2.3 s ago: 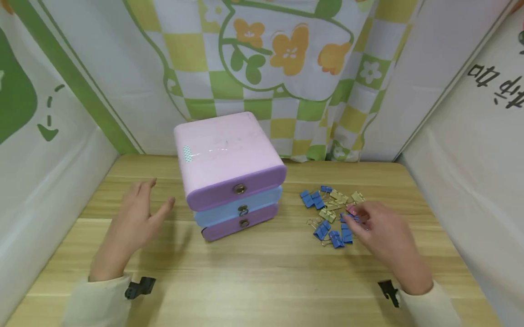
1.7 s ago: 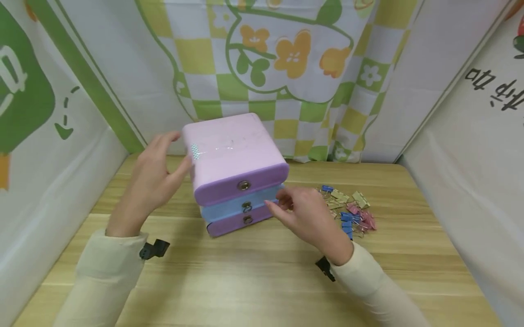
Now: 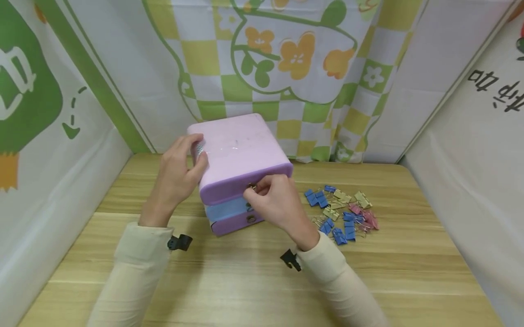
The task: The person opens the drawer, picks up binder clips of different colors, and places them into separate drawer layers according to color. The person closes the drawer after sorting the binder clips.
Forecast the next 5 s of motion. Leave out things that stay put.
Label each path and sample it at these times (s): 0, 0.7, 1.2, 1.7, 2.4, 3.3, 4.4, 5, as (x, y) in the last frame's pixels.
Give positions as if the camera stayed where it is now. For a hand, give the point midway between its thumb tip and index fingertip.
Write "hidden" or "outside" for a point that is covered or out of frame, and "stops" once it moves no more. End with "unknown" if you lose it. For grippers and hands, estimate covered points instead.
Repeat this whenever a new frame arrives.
purple top drawer with ring pull: (244, 184) (245, 186) (248, 190) (251, 200) (253, 203) stops
blue binder clip: (327, 226) (327, 226) (327, 226) (327, 226) (327, 226) (327, 226) (320, 228) (306, 220)
left hand: (198, 146) (199, 146) (199, 146) (199, 146) (199, 146) (193, 158) stops
right hand: (246, 197) (242, 198) (247, 207) (251, 220) (255, 234) (303, 217) (309, 219) (303, 210)

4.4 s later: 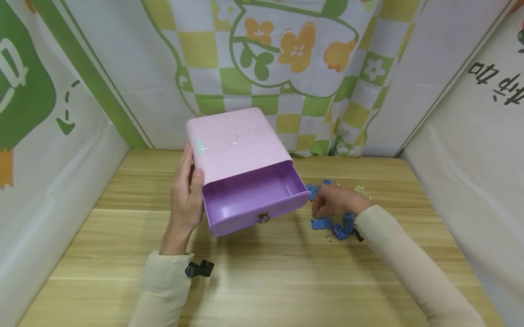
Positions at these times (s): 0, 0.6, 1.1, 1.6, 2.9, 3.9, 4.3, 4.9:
blue binder clip: (321, 223) (306, 216) (315, 177) (312, 161) (229, 201) (222, 209) stops
right hand: (309, 214) (303, 205) (314, 169) (314, 150) (231, 187) (231, 196) (255, 175) (300, 156)

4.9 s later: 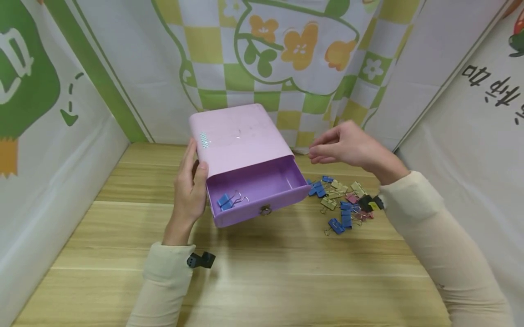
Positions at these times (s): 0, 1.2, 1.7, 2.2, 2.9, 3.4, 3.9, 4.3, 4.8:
blue binder clip: (312, 189) (312, 189) (312, 189) (309, 196) (307, 175) (305, 158) (309, 152) (297, 161) (267, 174)
right hand: (301, 151) (312, 179) (309, 183) (300, 186) (297, 176) (304, 156) (311, 147) (299, 154) (271, 164)

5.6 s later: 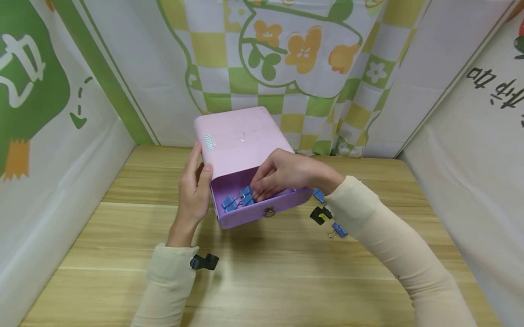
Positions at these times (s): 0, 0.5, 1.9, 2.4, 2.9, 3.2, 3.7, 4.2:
blue binder clip: (319, 195) (319, 195) (319, 195) (319, 195) (321, 195) (315, 200) (313, 182) (309, 161)
right hand: (247, 189) (242, 192) (323, 174) (318, 185) (313, 190) (308, 192) (304, 183) (308, 158)

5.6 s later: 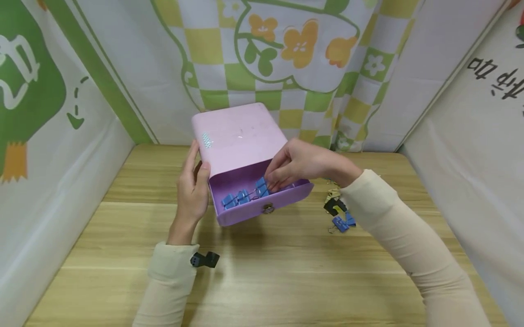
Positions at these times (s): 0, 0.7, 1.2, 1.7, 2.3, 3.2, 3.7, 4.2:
blue binder clip: (262, 187) (251, 193) stops
small blue binder clip: (329, 177) (329, 177) (329, 177) (329, 177) (329, 177) (328, 175) (320, 179) (314, 168)
right hand: (260, 180) (252, 187) (269, 168) (297, 154) (315, 168) (325, 176) (317, 177) (309, 169)

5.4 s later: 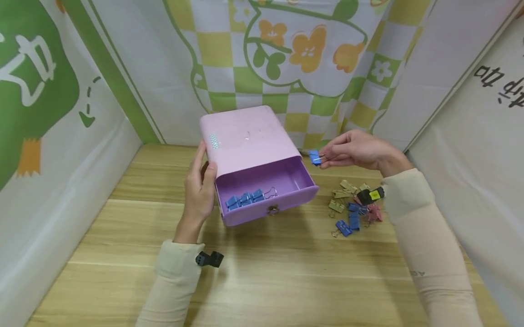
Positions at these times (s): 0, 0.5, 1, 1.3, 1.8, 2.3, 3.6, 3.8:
small blue binder clip: (315, 157) (293, 179) (276, 192) (273, 192) stops
blue binder clip: (344, 228) (344, 228) (344, 228) (344, 228) (344, 228) (344, 228) (331, 228) (328, 227)
right hand: (314, 155) (293, 172) (275, 187) (273, 187) (298, 167) (326, 186) (327, 228) (325, 223)

